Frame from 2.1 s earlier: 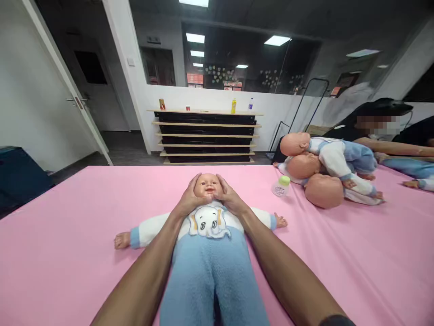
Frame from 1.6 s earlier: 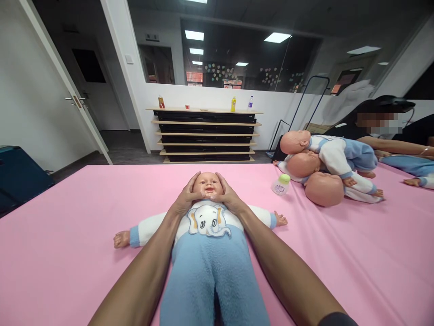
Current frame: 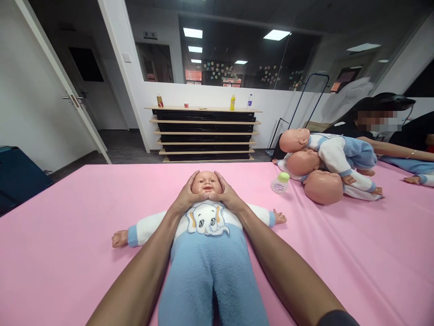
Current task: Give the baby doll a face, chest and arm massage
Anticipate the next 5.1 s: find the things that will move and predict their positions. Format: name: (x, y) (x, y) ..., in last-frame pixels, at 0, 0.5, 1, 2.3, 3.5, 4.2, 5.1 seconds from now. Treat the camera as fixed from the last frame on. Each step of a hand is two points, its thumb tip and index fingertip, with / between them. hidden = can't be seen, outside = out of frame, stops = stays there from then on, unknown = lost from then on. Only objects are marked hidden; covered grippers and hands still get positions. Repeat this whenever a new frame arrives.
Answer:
left hand: (208, 195)/(199, 171) (200, 187)/(198, 171) (207, 198)/(196, 171) (203, 193)/(198, 173) (201, 188)/(198, 172) (200, 188)/(197, 172) (199, 185)/(198, 172)
right hand: (212, 197)/(217, 172) (216, 190)/(217, 172) (211, 197)/(218, 172) (215, 192)/(218, 174) (218, 185)/(217, 171) stops

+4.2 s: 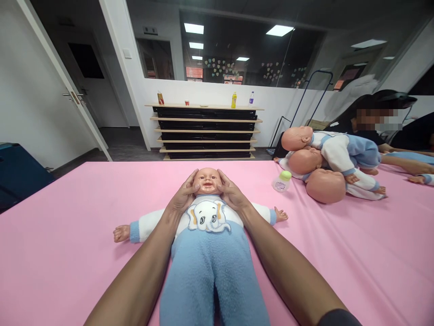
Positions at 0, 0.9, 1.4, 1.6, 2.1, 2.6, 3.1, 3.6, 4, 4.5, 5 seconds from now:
right hand: (218, 185)/(219, 169) (218, 185)/(219, 169) (216, 189)/(219, 170) (219, 184)/(219, 169) (213, 190)/(220, 169) (217, 184)/(219, 169) (213, 191)/(220, 169) (215, 189)/(220, 169) (215, 189)/(219, 169) (209, 193)/(219, 169) (216, 188)/(219, 169)

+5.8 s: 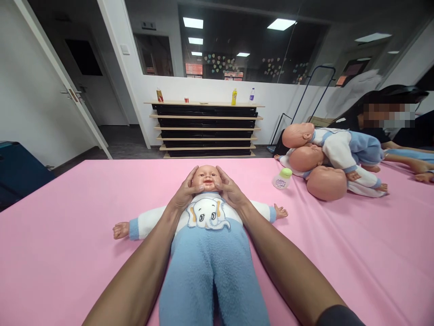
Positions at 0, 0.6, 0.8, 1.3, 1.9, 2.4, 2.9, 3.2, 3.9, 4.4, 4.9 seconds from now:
left hand: (205, 187)/(198, 167) (206, 189)/(199, 167) (204, 186)/(198, 167) (205, 186)/(198, 167) (201, 182)/(198, 167) (207, 188)/(199, 167) (200, 182)/(198, 167) (208, 189)/(198, 167) (200, 181)/(198, 167) (204, 186)/(198, 167) (197, 180)/(197, 168)

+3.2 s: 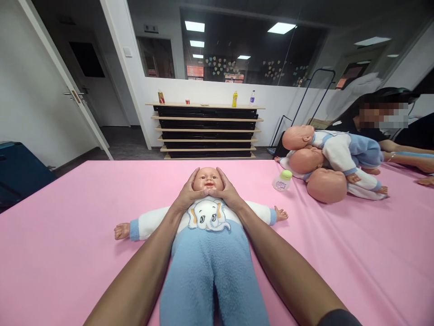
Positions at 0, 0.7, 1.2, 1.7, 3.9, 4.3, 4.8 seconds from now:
small clear bottle with green cap: (283, 180) (283, 180) (283, 180) (283, 180) hidden (257, 184) (257, 184)
left hand: (209, 191)/(199, 168) (201, 183)/(199, 168) (205, 188)/(199, 169) (197, 181)/(198, 170) (242, 180)/(251, 185) (240, 178)/(250, 183) (236, 177)/(249, 179)
right hand: (212, 192)/(220, 168) (219, 181)/(219, 169) (215, 189)/(219, 168) (220, 182)/(220, 169) unknown

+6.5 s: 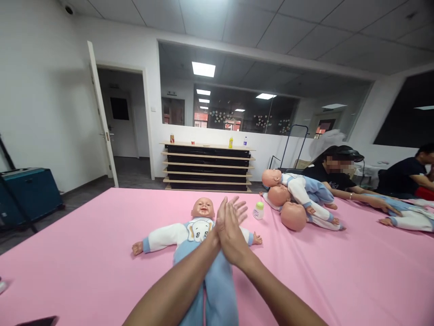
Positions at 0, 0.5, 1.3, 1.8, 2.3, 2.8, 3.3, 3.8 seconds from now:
left hand: (226, 211)/(235, 201) (213, 225)/(220, 222) (201, 223)/(204, 224) (203, 227)/(206, 228) (205, 231)/(209, 231) (202, 229)/(204, 233) (198, 235)/(201, 234) (200, 234)/(202, 228)
right hand: (223, 216)/(231, 200) (227, 213)/(222, 208) (201, 230)/(195, 225) (196, 238)/(191, 236) (205, 231)/(199, 227) (204, 231)/(203, 232) (203, 239)/(200, 237) (209, 234)/(206, 230)

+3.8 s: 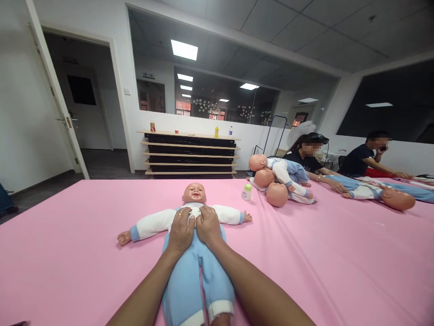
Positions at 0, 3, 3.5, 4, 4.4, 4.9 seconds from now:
left hand: (193, 216)/(194, 211) (202, 188)/(224, 191) (184, 199)/(204, 194) (200, 211)/(206, 211) (199, 214)/(203, 207) (205, 219)/(208, 211)
right hand: (202, 216)/(198, 212) (201, 207)/(208, 189) (193, 204)/(197, 191) (193, 221)/(186, 214) (193, 220)/(192, 207) (211, 211)/(210, 205)

